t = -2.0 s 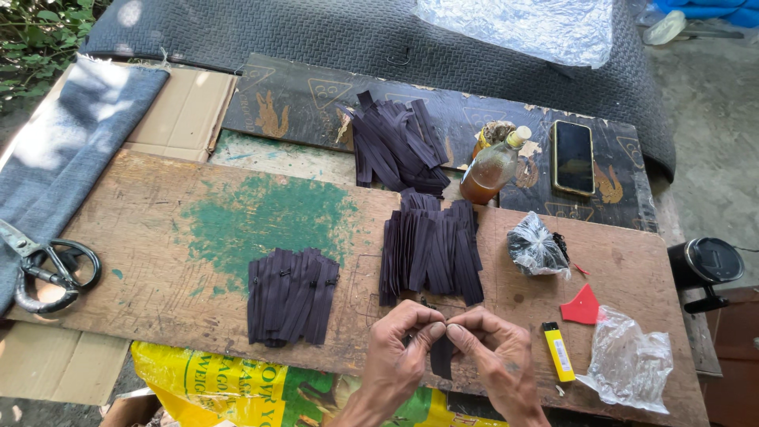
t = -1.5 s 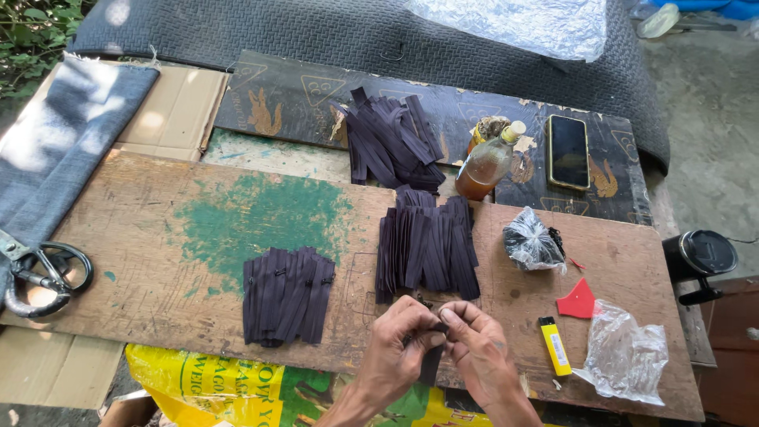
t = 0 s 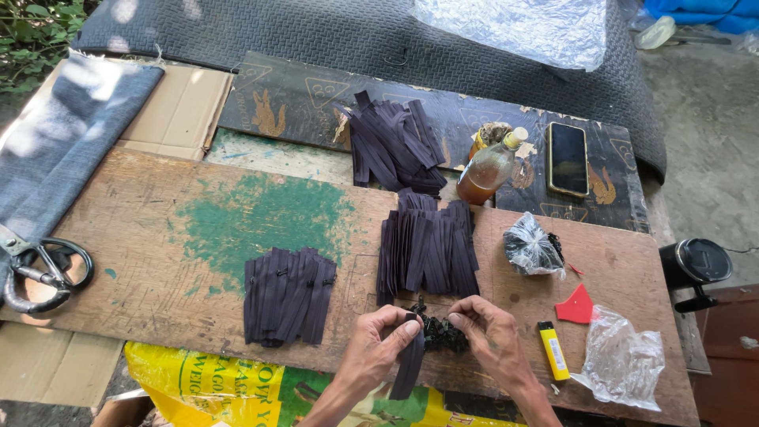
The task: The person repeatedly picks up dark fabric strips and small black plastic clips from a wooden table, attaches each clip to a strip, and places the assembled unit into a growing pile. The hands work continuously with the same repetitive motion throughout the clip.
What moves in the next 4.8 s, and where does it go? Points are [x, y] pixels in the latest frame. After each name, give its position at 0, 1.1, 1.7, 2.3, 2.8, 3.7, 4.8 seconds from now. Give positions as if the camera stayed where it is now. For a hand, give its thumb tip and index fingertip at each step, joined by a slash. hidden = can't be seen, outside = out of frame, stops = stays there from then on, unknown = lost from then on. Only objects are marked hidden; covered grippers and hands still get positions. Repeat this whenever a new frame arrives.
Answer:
dark fabric zipper strip: [410, 359] [417, 360] [416, 361] [416, 364] [422, 367] [422, 374] [432, 354]
small black plastic clip: [449, 317] [453, 316] [453, 322] [445, 324] [443, 332] [439, 338] [436, 337]
left hand: [416, 325]/[420, 327] [423, 330]/[425, 330] [423, 329]/[426, 331] [423, 332]/[427, 332] [428, 336]/[434, 338] [434, 343]/[436, 348] [424, 333]/[424, 339]
right hand: [452, 318]/[451, 316] [455, 321]/[451, 315] [463, 328]/[458, 318] [456, 330]/[452, 318] [459, 335]/[455, 325] [449, 341]/[444, 335] [447, 343]/[443, 311]

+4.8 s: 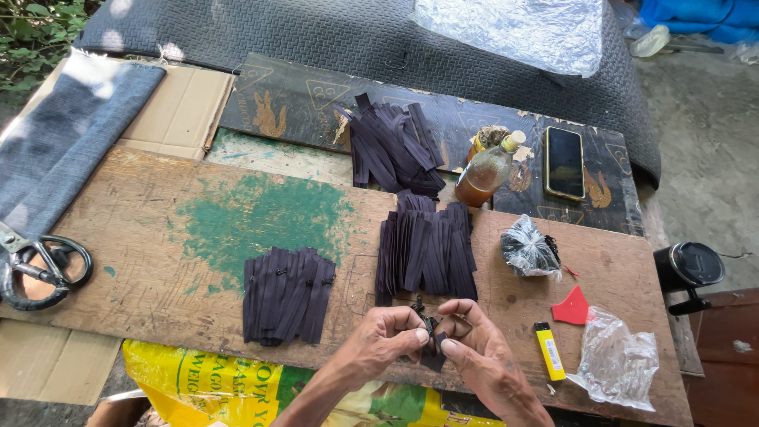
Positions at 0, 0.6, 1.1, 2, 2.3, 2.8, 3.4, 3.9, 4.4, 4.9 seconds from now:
left hand: [425, 334]/[424, 340] [430, 343]/[429, 349] [431, 340]/[434, 343] [430, 338]/[436, 339] [432, 338]/[436, 339] [437, 338]/[437, 340] [436, 336]/[441, 338] [438, 335]/[436, 340] [434, 333]/[437, 337] [433, 328]/[436, 331]
right hand: [448, 343]/[444, 311] [446, 353]/[441, 315] [444, 349]/[440, 326] [447, 347]/[442, 331] [446, 346]/[443, 333] [447, 344]/[446, 337] [449, 343]/[452, 338] [445, 338]/[448, 339] [445, 339]/[447, 339] [446, 332]/[448, 327]

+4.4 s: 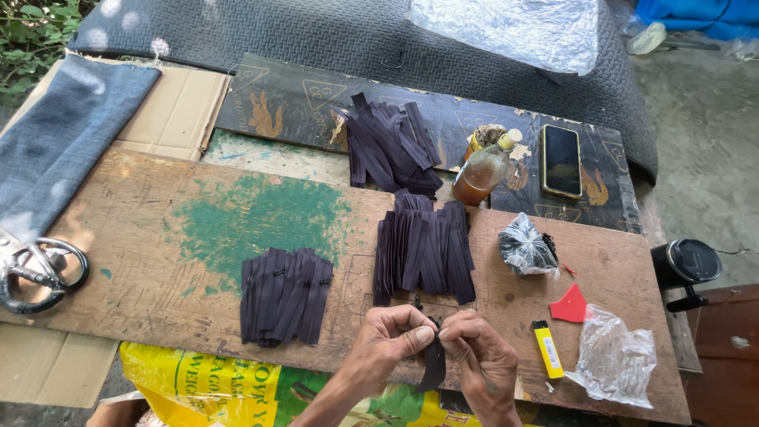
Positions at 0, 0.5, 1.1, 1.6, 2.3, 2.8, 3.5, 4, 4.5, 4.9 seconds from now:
dark fabric zipper strip: [434, 361] [433, 357] [423, 350] [423, 339] [423, 342] [414, 348] [423, 351] [432, 370] [423, 360] [424, 347]
small black plastic clip: [438, 333] [435, 331] [430, 333] hidden hidden [426, 344] [428, 326] [442, 340] stops
left hand: [432, 333]/[434, 336] [431, 327]/[434, 330] [425, 320]/[427, 328] [422, 314]/[422, 323] [425, 315]/[424, 322] [417, 308]/[418, 315] [423, 349]/[429, 304] [434, 368]/[427, 316] [432, 349]/[427, 335] [429, 335]/[432, 323]
right hand: [443, 338]/[445, 339] [444, 331]/[445, 326] [435, 342]/[435, 328] [423, 344]/[435, 320] [431, 335]/[432, 315] [431, 337]/[430, 334] [434, 331]/[430, 325] [459, 306]/[459, 306] [449, 337]/[449, 330] [442, 337]/[439, 327]

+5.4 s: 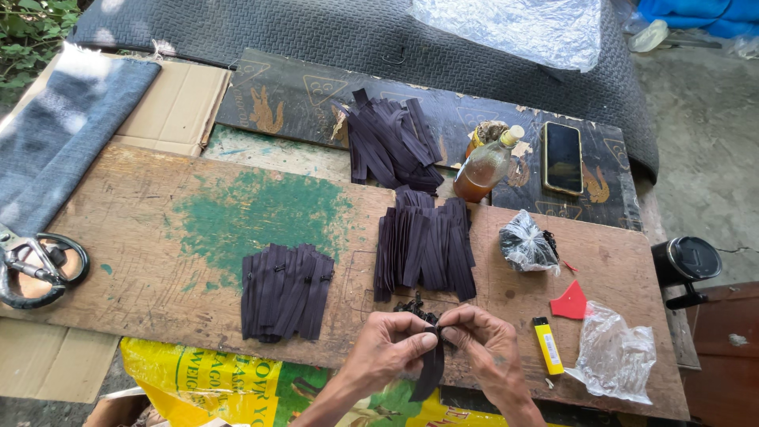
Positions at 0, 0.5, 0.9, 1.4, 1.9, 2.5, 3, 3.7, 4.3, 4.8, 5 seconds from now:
dark fabric zipper strip: [432, 365] [421, 369] [421, 367] [419, 370] [420, 362] [424, 349] [429, 350] [429, 353] [425, 359] stops
left hand: [433, 337]/[435, 338] [431, 338]/[431, 344] [431, 338]/[431, 344] [428, 341]/[427, 348] [429, 336]/[431, 339] [423, 325]/[423, 335] [425, 330]/[424, 340] stops
right hand: [446, 333]/[443, 323] [445, 334]/[441, 325] [445, 332]/[442, 325] [444, 340]/[438, 335] [442, 336]/[436, 330] [436, 331]/[434, 311] [439, 343]/[440, 315] [440, 344]/[440, 315] [442, 342]/[438, 323] stops

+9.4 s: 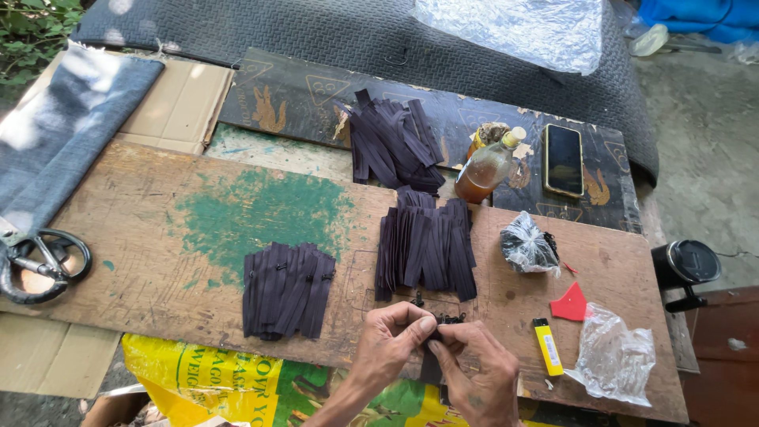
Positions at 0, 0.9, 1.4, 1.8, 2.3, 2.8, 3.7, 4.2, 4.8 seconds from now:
dark fabric zipper strip: [431, 357] [424, 347] [337, 297] [321, 283] [312, 288] stops
dark fabric zipper strip: hidden hidden hidden hidden [438, 262] [450, 333] [435, 351] [433, 355] [380, 331]
left hand: [431, 320]/[434, 325] [413, 298]/[426, 297] [338, 299]/[333, 260] [319, 290]/[303, 255] [347, 324]/[355, 303] [327, 319]/[340, 289] [437, 330]/[436, 328] [441, 339]/[435, 319] [384, 305]/[387, 304]
right hand: [436, 343]/[442, 328] [439, 331]/[438, 331] [458, 318]/[458, 306] [424, 293]/[430, 268] [455, 280]/[458, 272] [463, 320]/[465, 301] [446, 333]/[441, 330] [456, 320]/[449, 316] [461, 322]/[458, 314]

